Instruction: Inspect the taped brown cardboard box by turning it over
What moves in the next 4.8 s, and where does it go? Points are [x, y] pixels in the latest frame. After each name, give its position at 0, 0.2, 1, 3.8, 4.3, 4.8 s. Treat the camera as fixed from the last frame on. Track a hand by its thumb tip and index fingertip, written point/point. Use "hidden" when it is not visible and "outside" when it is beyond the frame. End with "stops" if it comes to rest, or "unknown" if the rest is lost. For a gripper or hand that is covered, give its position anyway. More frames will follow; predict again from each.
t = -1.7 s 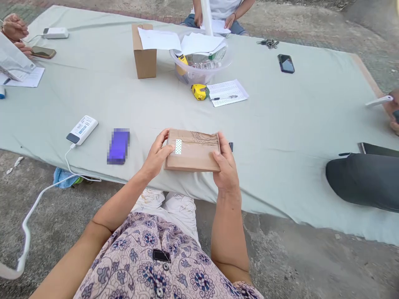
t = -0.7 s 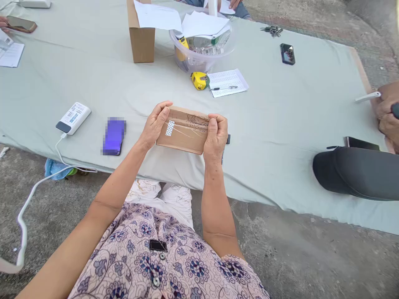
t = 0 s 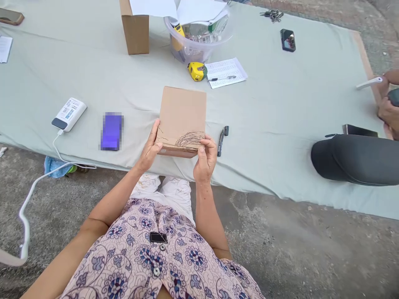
left hand: [162, 143]/[158, 121] [164, 142]/[160, 122] [177, 146]/[161, 125] [173, 154]/[160, 131] stops
right hand: [200, 149]/[199, 142] [195, 146]/[199, 137] [183, 145]/[199, 137] unknown

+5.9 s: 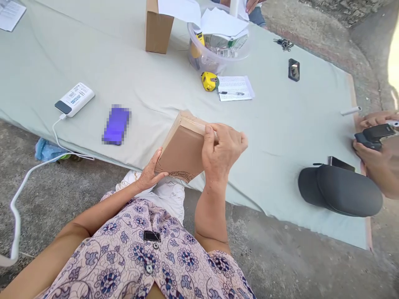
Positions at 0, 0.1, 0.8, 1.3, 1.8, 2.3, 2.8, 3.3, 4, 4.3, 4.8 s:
taped brown cardboard box with scribbles: [184, 148] [187, 148] [192, 138] [183, 127] [191, 127] [191, 125] [186, 123] [173, 120] [190, 128] [190, 129] [187, 132]
left hand: [166, 174]/[159, 150] [166, 174]/[159, 151] [170, 162]/[161, 141] [166, 154]/[160, 137] [168, 145]/[166, 141] [190, 143]/[189, 116] [187, 140]/[186, 125] [156, 131]/[160, 116] [168, 135]/[166, 122] [175, 142]/[175, 127] [165, 143]/[168, 131]
right hand: [209, 128]/[204, 129] [223, 137]/[213, 136] [198, 165]/[200, 150] [199, 171]/[203, 151] [190, 158]/[192, 147] [184, 155]/[184, 145] [188, 156]/[193, 143] [179, 155]/[183, 143] [192, 158]/[196, 149] [197, 159]/[195, 150] [190, 166]/[198, 147]

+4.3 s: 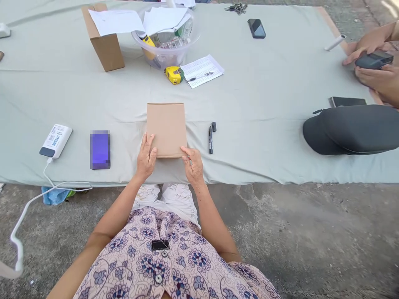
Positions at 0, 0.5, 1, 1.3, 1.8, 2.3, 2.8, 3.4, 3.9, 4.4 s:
taped brown cardboard box with scribbles: [166, 130] [164, 135] [164, 142] [162, 147] [155, 154] [154, 151] [153, 132] [163, 130] [154, 130] [155, 132]
left hand: [155, 148]/[153, 134] [147, 153]/[148, 140] [139, 154]/[143, 143] [136, 152]/[137, 142] [148, 174]/[138, 147] [135, 164]/[136, 145] [129, 144]/[141, 137] [143, 144]/[144, 140] [144, 147]/[134, 133] [142, 149]/[133, 134]
right hand: [183, 157]/[180, 148] [177, 167]/[182, 145] [183, 132]/[189, 115] [176, 132]/[184, 124] [163, 130]/[170, 123] [181, 130]/[175, 127] [162, 154]/[171, 131] [152, 156]/[157, 137] [156, 155]/[160, 139] [170, 154]/[173, 138]

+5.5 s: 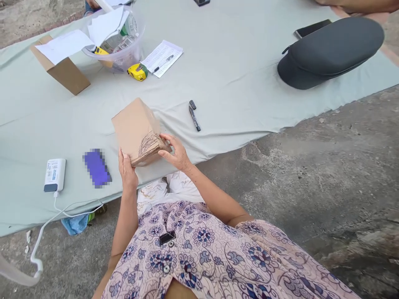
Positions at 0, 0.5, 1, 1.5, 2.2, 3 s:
taped brown cardboard box with scribbles: [140, 133] [141, 131] [142, 126] [135, 128] [136, 121] [133, 121]
left hand: [125, 153]/[120, 144] [134, 154]/[126, 149] [143, 153]/[139, 149] [152, 160]/[156, 158] [134, 129]/[105, 111] [145, 129]/[126, 104]
right hand: [158, 152]/[157, 135] [160, 149]/[158, 140] [164, 147]/[162, 139] [162, 137]/[168, 118] [168, 131]/[168, 119] [165, 132]/[161, 122]

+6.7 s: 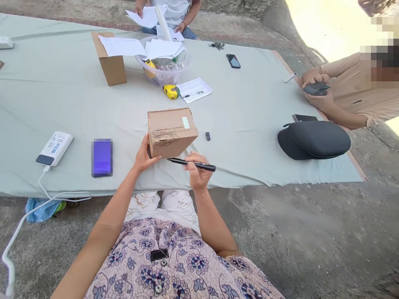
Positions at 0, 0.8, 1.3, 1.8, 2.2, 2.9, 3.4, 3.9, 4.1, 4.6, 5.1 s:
black marker pen: [192, 164] [204, 149] stops
smartphone with purple screen: [102, 158] [103, 159] [112, 155] [116, 160] [151, 162] [120, 164] [108, 164] stops
left hand: [160, 155]/[149, 135] [108, 169]/[90, 163] [100, 163]/[101, 163] [108, 165]/[104, 168] [138, 173]/[134, 169] unknown
right hand: [190, 162]/[184, 161] [198, 156]/[203, 149] [203, 155]/[207, 149] [201, 166]/[199, 162] [165, 188]/[164, 169] [194, 161]/[192, 156] [188, 155]/[189, 147] [185, 155]/[185, 148] [183, 155]/[185, 147] [182, 152]/[188, 143] [169, 138]/[200, 115]

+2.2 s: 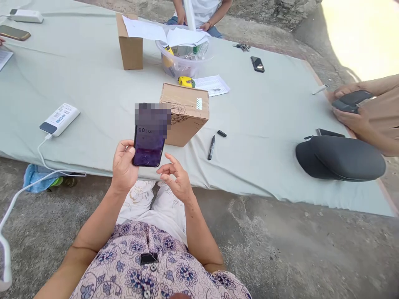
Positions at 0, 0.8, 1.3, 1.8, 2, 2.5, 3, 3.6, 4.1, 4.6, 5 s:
taped brown cardboard box with scribbles: [184, 115] [184, 115] [184, 115] [184, 115] [184, 115] [183, 118] [185, 115] [185, 117] [181, 118] [175, 115] [174, 117]
smartphone with purple screen: [150, 137] [117, 141] [107, 142] stops
right hand: [162, 173]/[164, 155] [197, 152]/[196, 148] [192, 149]/[195, 140] [189, 148]/[191, 141] [187, 147]/[190, 140] [186, 143]/[195, 136] [175, 122]/[213, 100] [174, 121]/[199, 107] [205, 116]/[200, 108] [189, 120]/[193, 115] [184, 127]/[194, 113]

